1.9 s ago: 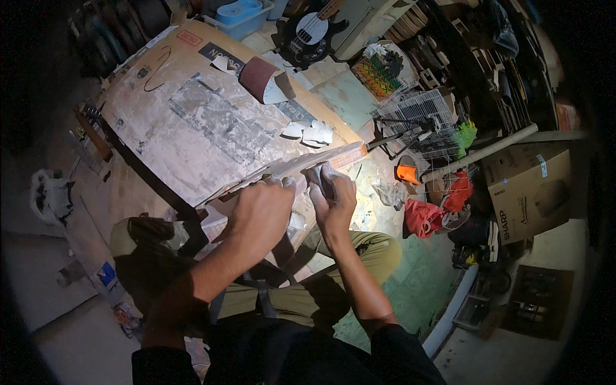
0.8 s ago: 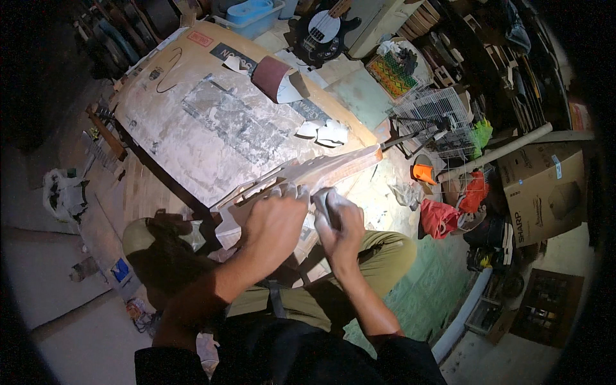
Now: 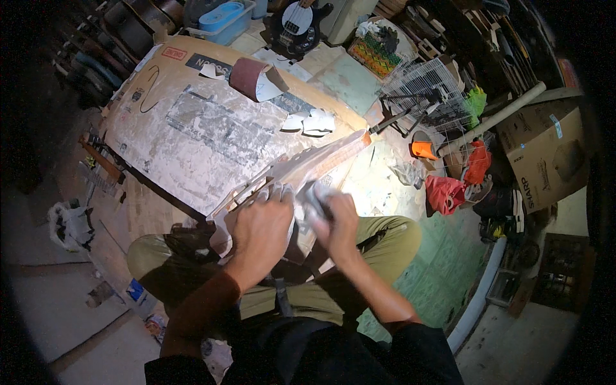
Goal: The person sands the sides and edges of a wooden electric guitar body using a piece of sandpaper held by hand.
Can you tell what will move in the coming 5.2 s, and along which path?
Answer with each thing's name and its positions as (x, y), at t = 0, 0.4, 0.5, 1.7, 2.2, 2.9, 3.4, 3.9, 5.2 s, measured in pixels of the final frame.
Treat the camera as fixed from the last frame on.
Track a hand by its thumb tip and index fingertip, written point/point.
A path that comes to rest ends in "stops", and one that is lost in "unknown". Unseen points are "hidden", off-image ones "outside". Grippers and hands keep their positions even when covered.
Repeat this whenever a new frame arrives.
wooden electric guitar body: (296, 175) (294, 177) (295, 177) (295, 178) (293, 176) (291, 172) (291, 168) (285, 171) (280, 154)
dark sanding block with sandpaper: (313, 199) (307, 203) (308, 201) (320, 176) (317, 178) (318, 172) (322, 153) (327, 182) (295, 200)
left hand: (276, 217)/(280, 202) (275, 217)/(278, 202) (274, 218)/(278, 203) (275, 216)/(280, 200) (273, 210)/(274, 196) (276, 198)/(278, 186) (274, 200)/(273, 194) (272, 195)/(264, 188) (253, 167)/(244, 145)
right hand: (310, 211)/(318, 192) (306, 210)/(317, 193) (304, 216)/(315, 197) (319, 190)/(329, 175) (315, 193)/(323, 179) (316, 184)/(324, 173) (321, 171)/(327, 158) (326, 189)/(330, 147) (291, 199)/(291, 193)

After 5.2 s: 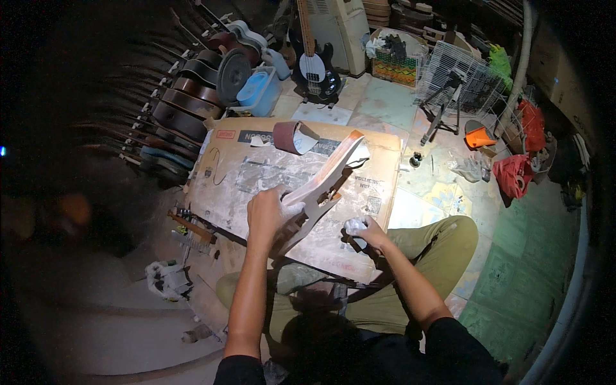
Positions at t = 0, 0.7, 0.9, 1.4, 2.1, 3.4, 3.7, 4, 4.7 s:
wooden electric guitar body: (318, 193) (296, 191) (303, 193) (320, 193) (331, 212) (326, 212) (327, 208) (324, 212) (328, 206)
small folded sandpaper piece: hidden hidden hidden (351, 206) (366, 204) (352, 211) (358, 199) (350, 207) (355, 196)
left hand: (298, 207)/(288, 193) (269, 210)/(251, 197) (277, 217)/(262, 202) (299, 229)/(287, 213) (323, 254)/(311, 233) (316, 247)/(303, 230) stops
right hand: (349, 228)/(351, 223) (346, 223)/(351, 222) (346, 223)/(348, 220) (343, 212)/(348, 202) (355, 200)/(361, 205) (345, 210)/(353, 215) (347, 199)/(359, 206) (344, 200)/(358, 206) (353, 185)/(367, 192)

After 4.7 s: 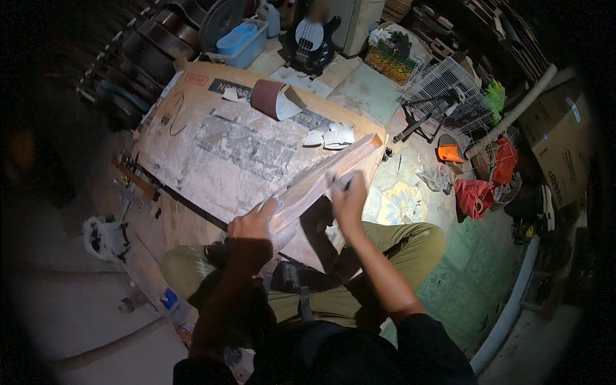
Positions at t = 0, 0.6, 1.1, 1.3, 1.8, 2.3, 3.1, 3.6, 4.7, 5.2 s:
wooden electric guitar body: (310, 187) (302, 171) (294, 174) (300, 172) (277, 181) (306, 212) (320, 214) (321, 214) (326, 211) (327, 212)
small folded sandpaper piece: (338, 181) (324, 172) (322, 164) (383, 131) (339, 220) (336, 205) (359, 214) (357, 210) (354, 227) (360, 214)
left hand: (288, 226)/(272, 209) (271, 203)/(254, 184) (267, 201)/(250, 183) (265, 203)/(254, 175) (245, 213)/(222, 197) (308, 226)/(296, 204) (317, 243)/(309, 223) (318, 246)/(305, 224) (312, 245)/(303, 230) (316, 253)/(310, 234)
right hand: (339, 169)/(351, 180) (306, 172)/(312, 180) (309, 158)/(319, 169) (378, 122)/(380, 135) (334, 219)/(330, 207) (334, 225)/(333, 207) (348, 232)/(348, 222) (343, 233)/(347, 224) (341, 237)/(349, 228) (353, 224)/(352, 220)

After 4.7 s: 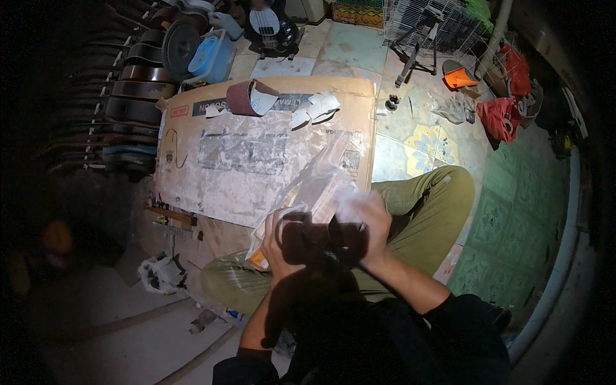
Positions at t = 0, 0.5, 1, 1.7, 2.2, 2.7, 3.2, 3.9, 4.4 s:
small folded sandpaper piece: (348, 200) (353, 184) (353, 187) (346, 213) (349, 215) (342, 215) (347, 216) (349, 202) (336, 218)
left hand: (312, 230)/(297, 219) (318, 237)/(304, 221) (320, 234)/(303, 216) (321, 234)/(300, 215) (324, 236)/(301, 213) (320, 233)/(302, 216) (320, 232)/(299, 211) (311, 225)/(292, 207) (313, 225)/(291, 208)
right hand: (337, 215)/(344, 202) (348, 196)/(348, 192) (343, 214)/(344, 203) (340, 220)/(340, 218) (330, 225)/(340, 224) (340, 223)/(341, 223) (334, 224)/(337, 222) (351, 204)/(350, 180) (329, 230)/(321, 203)

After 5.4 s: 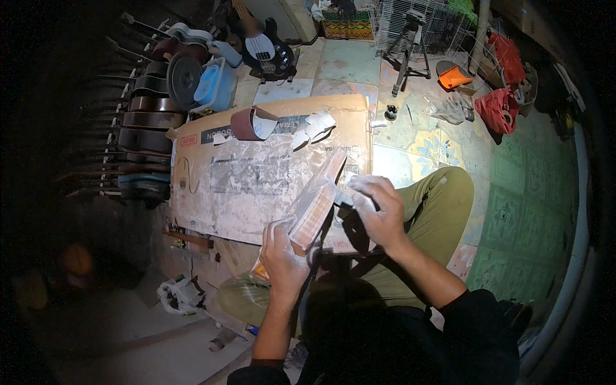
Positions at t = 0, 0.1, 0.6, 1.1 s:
small folded sandpaper piece: (354, 193) (335, 187) (332, 196) (328, 215)
right hand: (353, 197)/(352, 182) (341, 207)/(337, 198) (326, 230)/(324, 224) (325, 239)/(323, 230)

